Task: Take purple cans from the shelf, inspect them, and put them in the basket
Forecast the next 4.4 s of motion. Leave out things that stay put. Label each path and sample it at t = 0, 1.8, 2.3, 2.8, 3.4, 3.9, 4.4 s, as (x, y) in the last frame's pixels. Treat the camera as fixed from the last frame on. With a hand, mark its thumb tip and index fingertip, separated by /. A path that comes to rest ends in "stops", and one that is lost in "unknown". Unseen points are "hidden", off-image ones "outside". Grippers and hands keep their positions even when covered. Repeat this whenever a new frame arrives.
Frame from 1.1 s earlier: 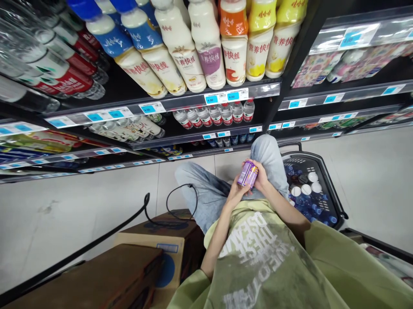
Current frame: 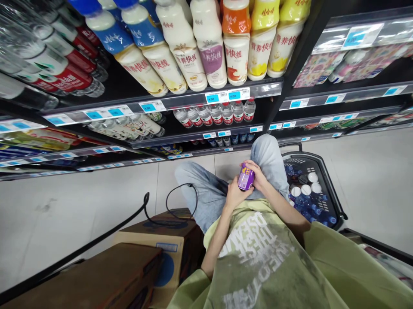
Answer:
purple drink can: (246, 177) (255, 187) (308, 174) (297, 189) (278, 182) (274, 180) (273, 182)
right hand: (245, 165)/(245, 164) (255, 194)/(251, 175) (311, 170)/(313, 172) (294, 189)/(302, 187) (277, 187)/(277, 179) (275, 182)/(271, 175) (276, 183)/(271, 178)

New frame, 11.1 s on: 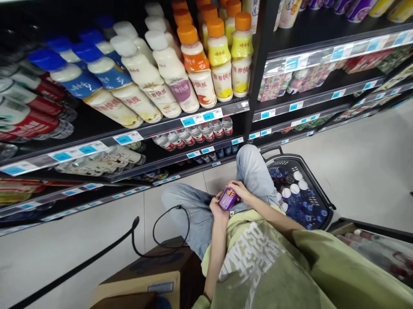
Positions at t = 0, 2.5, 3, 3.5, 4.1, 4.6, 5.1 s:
purple drink can: (228, 198) (237, 211) (237, 210) (235, 202) (234, 199) (233, 199) (235, 192)
left hand: (220, 198)/(221, 193) (228, 191)/(231, 194) (228, 191)/(231, 194) unknown

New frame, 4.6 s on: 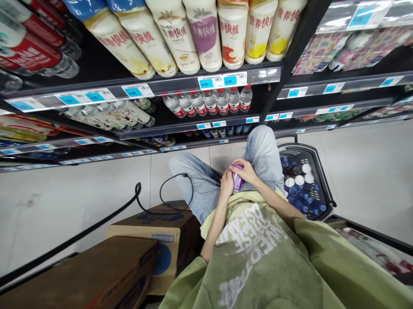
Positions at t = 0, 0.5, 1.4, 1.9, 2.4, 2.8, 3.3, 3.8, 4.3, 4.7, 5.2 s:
purple drink can: (237, 178) (240, 171) stops
left hand: (229, 169)/(235, 170) (237, 168)/(235, 165) (243, 178)/(237, 163) (246, 178)/(236, 162) (240, 171)/(240, 166) (247, 179)/(236, 163) (249, 178)/(236, 162) (250, 181)/(236, 161) (247, 175)/(237, 161) (243, 177)/(235, 162) (247, 177)/(234, 165)
right hand: (230, 167)/(232, 165) (240, 158)/(241, 159) (237, 158)/(240, 157) (238, 159)/(244, 158) stops

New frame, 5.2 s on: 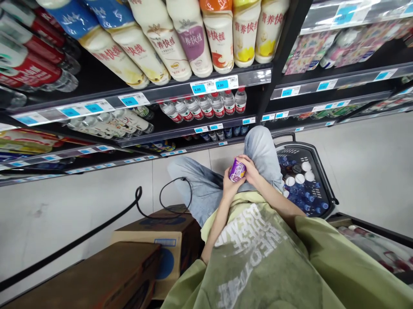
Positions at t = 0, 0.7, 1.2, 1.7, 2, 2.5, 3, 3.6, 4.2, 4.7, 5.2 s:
left hand: (246, 178)/(233, 167) (234, 171)/(235, 168) (231, 173)/(234, 171) (231, 169)/(235, 170) (235, 168)/(235, 170) (246, 175)/(235, 170) (246, 177)/(235, 170) (244, 178)/(233, 168) (245, 177)/(233, 167) (244, 177)/(233, 167) (244, 180)/(233, 166)

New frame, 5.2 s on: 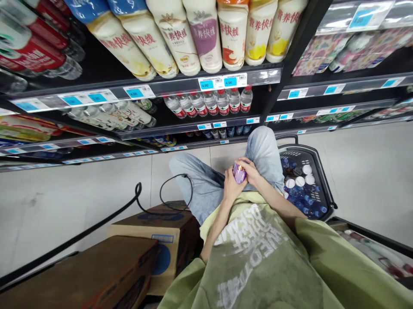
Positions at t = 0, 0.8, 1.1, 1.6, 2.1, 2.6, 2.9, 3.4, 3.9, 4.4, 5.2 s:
right hand: (235, 162)/(239, 160) (235, 162)/(238, 160) (236, 162)/(239, 160) (237, 161)/(243, 160) (243, 158)/(246, 155) (243, 160)/(246, 156) (245, 161)/(246, 156) (241, 157)/(244, 154) (238, 157)/(243, 155) (242, 158)/(243, 155) (244, 156)/(246, 154)

